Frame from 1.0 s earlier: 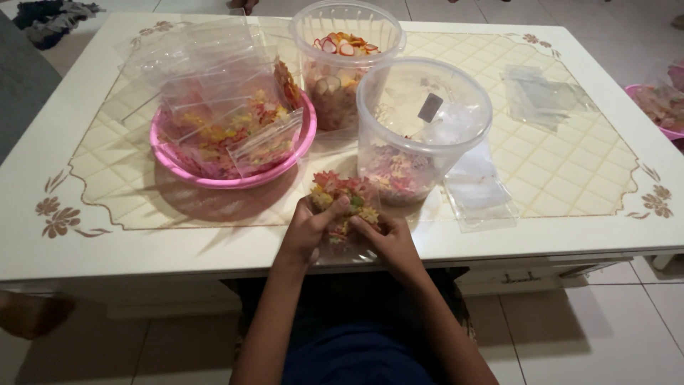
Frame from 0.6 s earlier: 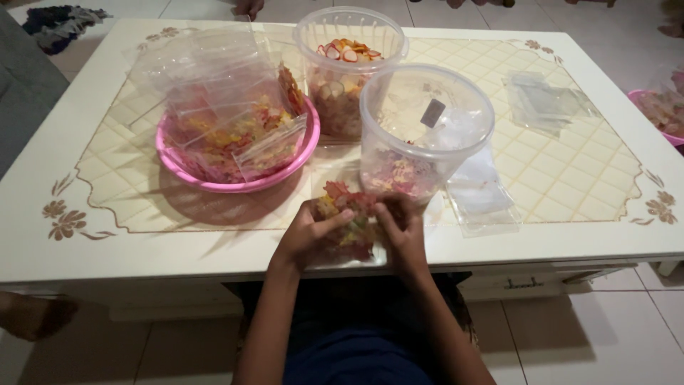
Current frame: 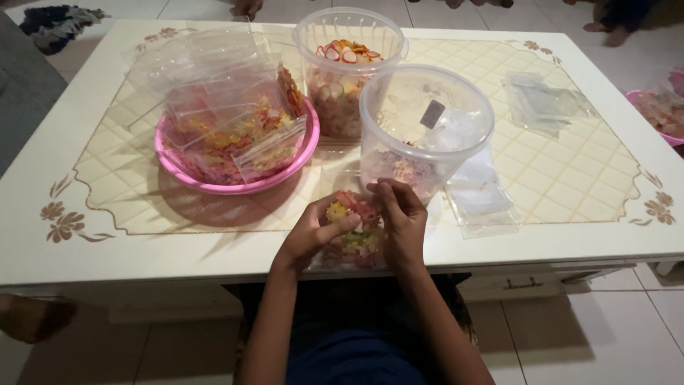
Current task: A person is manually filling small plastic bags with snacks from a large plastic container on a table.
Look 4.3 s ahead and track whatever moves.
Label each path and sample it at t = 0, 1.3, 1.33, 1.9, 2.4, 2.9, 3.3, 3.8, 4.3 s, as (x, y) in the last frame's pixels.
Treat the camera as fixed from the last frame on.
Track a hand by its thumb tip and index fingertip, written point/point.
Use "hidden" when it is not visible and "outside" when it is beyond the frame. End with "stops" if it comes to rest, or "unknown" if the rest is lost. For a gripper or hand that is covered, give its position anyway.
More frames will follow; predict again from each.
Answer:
small clear plastic bag of colorful snacks: (352, 226) (342, 233) (342, 234) (341, 236) (337, 217) (287, 85) (287, 77) (282, 83) (285, 86)
left hand: (368, 220)/(363, 206) (352, 187)/(349, 184) (353, 187)/(349, 183) (357, 192)/(355, 187) (336, 174)/(343, 166) (330, 206)/(320, 198) (323, 203)/(318, 195) (319, 203)/(318, 198) (326, 209)/(326, 207)
right hand: (383, 184)/(381, 180) (366, 185)/(363, 185) (366, 184)/(363, 184) (366, 189)/(362, 189) (341, 213)/(344, 203) (280, 88)/(284, 90) (284, 87)/(284, 92) (287, 93)/(287, 90) (488, 181)/(486, 175)

